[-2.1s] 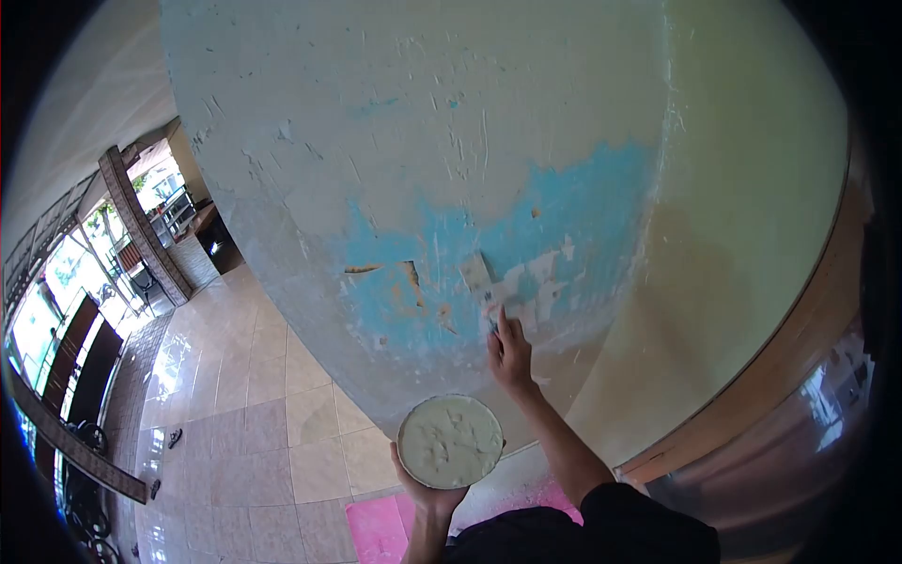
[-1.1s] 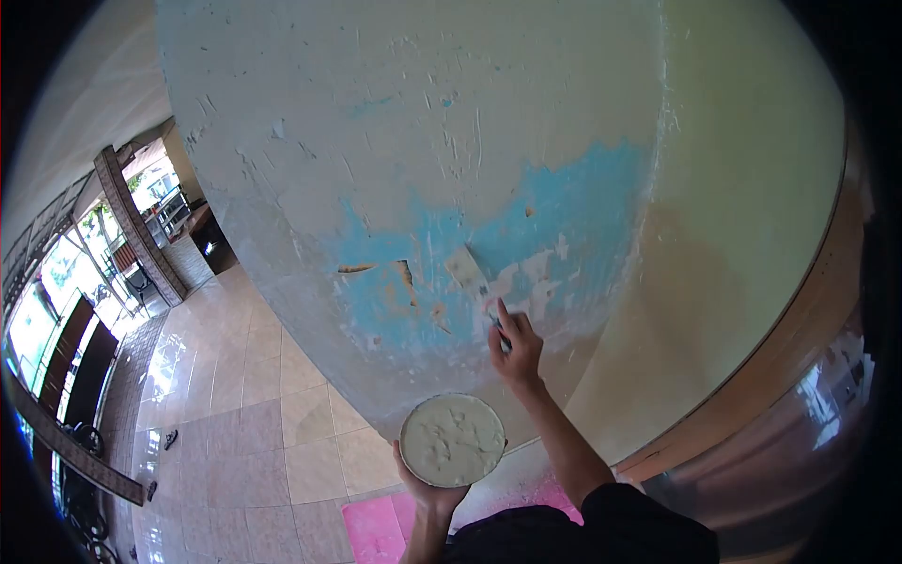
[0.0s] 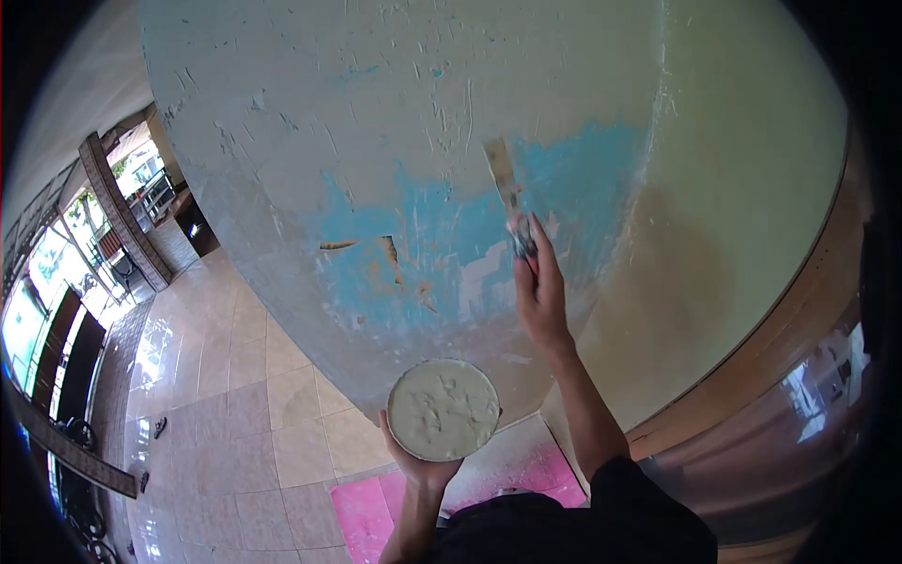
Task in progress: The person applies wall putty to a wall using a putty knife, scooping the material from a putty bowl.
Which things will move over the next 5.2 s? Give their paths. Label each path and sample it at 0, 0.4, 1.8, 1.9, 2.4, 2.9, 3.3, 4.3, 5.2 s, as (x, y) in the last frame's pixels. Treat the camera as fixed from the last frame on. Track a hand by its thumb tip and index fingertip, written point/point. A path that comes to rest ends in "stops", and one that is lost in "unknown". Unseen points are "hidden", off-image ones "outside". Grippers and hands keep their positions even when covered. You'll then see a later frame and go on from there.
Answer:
round bowl of putty: (443, 410) (424, 417) hidden hidden hidden (429, 424) (429, 425) (429, 427) (437, 405)
putty knife with black and orange handle: (513, 209) (492, 164) (482, 136) (483, 188) (475, 189) (463, 175) (448, 130) (486, 186) (502, 431)
left hand: (382, 413)/(426, 380) (363, 425)/(406, 389) unknown
right hand: (515, 261)/(528, 216) (481, 214)/(510, 172) (485, 190)/(498, 149) (489, 237)/(501, 200) (479, 240)/(490, 203) (469, 229)/(478, 189) (458, 187)/(470, 139) (486, 239)/(500, 202) (526, 459)/(519, 431)

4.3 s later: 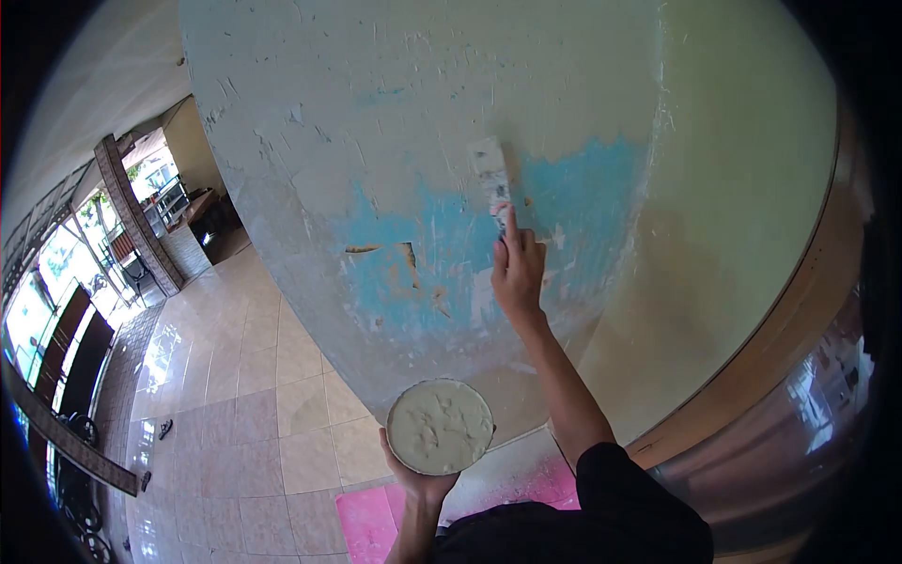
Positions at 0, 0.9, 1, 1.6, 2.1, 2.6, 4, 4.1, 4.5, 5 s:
round bowl of putty: (440, 427) (449, 404) (451, 403) (452, 411) (453, 426) hidden (417, 407) (409, 411) (378, 438) (361, 457)
putty knife with black and orange handle: (498, 197) (511, 431) (523, 440) (553, 413) (527, 412) (524, 423) (490, 336) (481, 303) (405, 234) (337, 241)
left hand: (380, 432)/(422, 402) (383, 409)/(429, 378) (389, 407)/(433, 377) (390, 413)/(436, 385) (393, 423)/(439, 399) unknown
right hand: (498, 248)/(510, 212) (534, 459)/(527, 430) (548, 466)/(540, 439) (571, 428)/(571, 404) (553, 407)/(549, 392) (551, 419)/(547, 409) (511, 351)/(494, 352) (505, 325)/(485, 322) (415, 278)/(407, 246) (347, 284)/(351, 249)

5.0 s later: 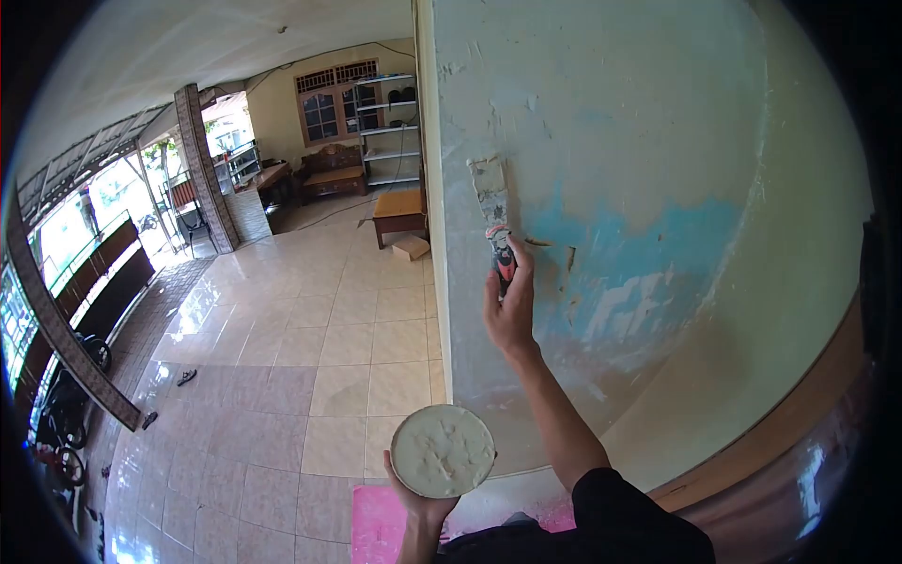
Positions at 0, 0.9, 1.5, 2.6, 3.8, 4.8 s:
putty knife with black and orange handle: (496, 226) (512, 255) (485, 231) (491, 258) (467, 188) (507, 267)
right hand: (493, 271)/(510, 237) (490, 302)/(506, 276) (475, 277)/(502, 239) (483, 308)/(499, 270) (465, 247)/(478, 199) (497, 309)/(513, 273)

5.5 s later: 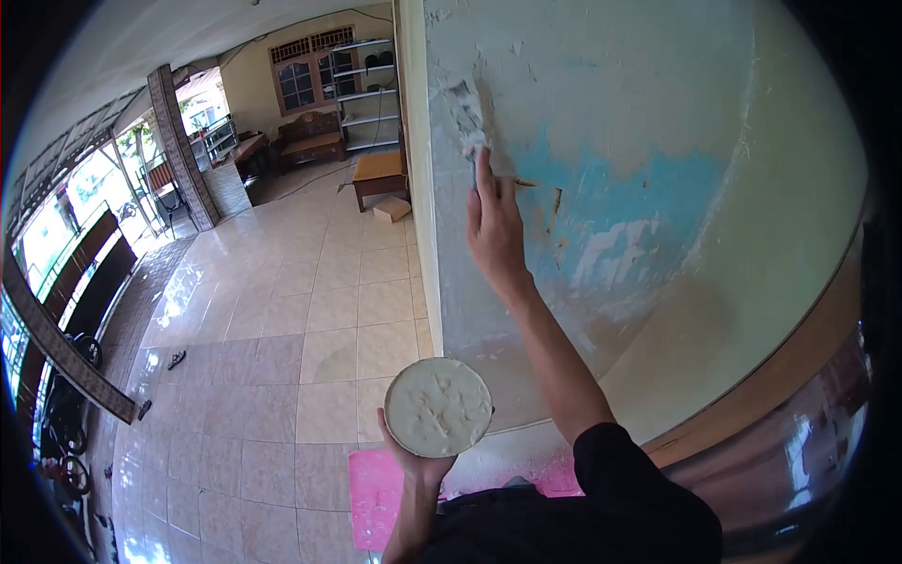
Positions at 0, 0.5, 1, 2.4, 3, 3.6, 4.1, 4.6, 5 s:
round bowl of putty: (438, 407) (437, 408) (436, 408) (476, 395) (507, 403) (540, 430) (540, 430) (542, 422) (540, 414)
putty knife with black and orange handle: (474, 138) (479, 160) (490, 226) (544, 417) (606, 458) (641, 389) (621, 415) (614, 411) (616, 405)
right hand: (469, 195)/(484, 149) (469, 212)/(485, 169) (482, 269)/(495, 233) (564, 452)/(566, 420) (628, 482)/(629, 456) (663, 424)/(658, 402) (654, 420)/(651, 403) (644, 416)/(641, 399) (644, 416)/(645, 399)

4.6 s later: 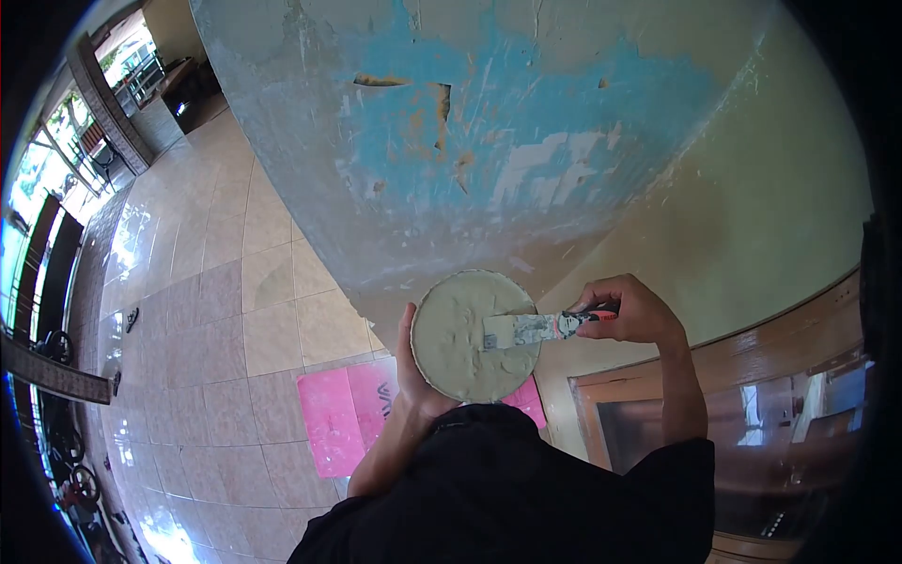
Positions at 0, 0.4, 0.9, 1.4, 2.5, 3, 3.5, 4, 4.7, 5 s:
round bowl of putty: (475, 336) (473, 326) (473, 305) (449, 304) (391, 313) (392, 313) (380, 312) (373, 314) (388, 308) (395, 304)
putty knife with black and orange handle: (550, 326) (551, 319) (551, 321) (549, 277) (437, 117) (452, 157) (429, 110) (429, 141) (464, 117) (465, 116)
left hand: (406, 307)/(471, 292) (401, 298)/(466, 283) (400, 286)/(458, 267) (378, 292)/(433, 267) (323, 317)/(373, 284) (325, 313)/(374, 284) (321, 318)/(366, 285) (314, 322)/(356, 288) unknown
right hand: (581, 334)/(578, 315) (581, 334)/(582, 316) (566, 344)/(574, 317) (554, 310)/(565, 286) (432, 166)/(452, 135) (440, 198)/(456, 171) (420, 163)/(445, 125) (421, 184)/(440, 150) (452, 162)/(476, 128) (456, 160)/(477, 124)

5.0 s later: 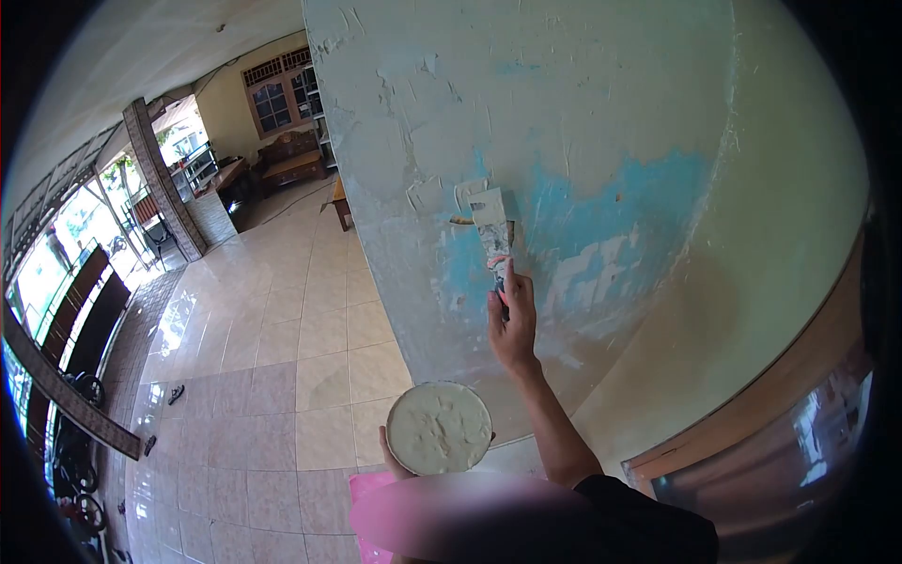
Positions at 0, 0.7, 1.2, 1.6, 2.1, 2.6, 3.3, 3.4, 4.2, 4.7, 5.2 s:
putty knife with black and orange handle: (496, 248) (495, 244) (495, 266) (499, 264) (485, 252) (479, 256) (465, 278) (459, 249) (458, 276) (464, 264) (494, 239)
right hand: (491, 292)/(507, 256) (495, 293)/(508, 254) (489, 310)/(505, 274) (496, 302)/(509, 268) (481, 296)/(494, 259) (477, 294)/(488, 261) (463, 316)/(473, 283) (459, 292)/(470, 254) (460, 312)/(466, 280) (464, 306)/(473, 272) (489, 282)/(503, 246)

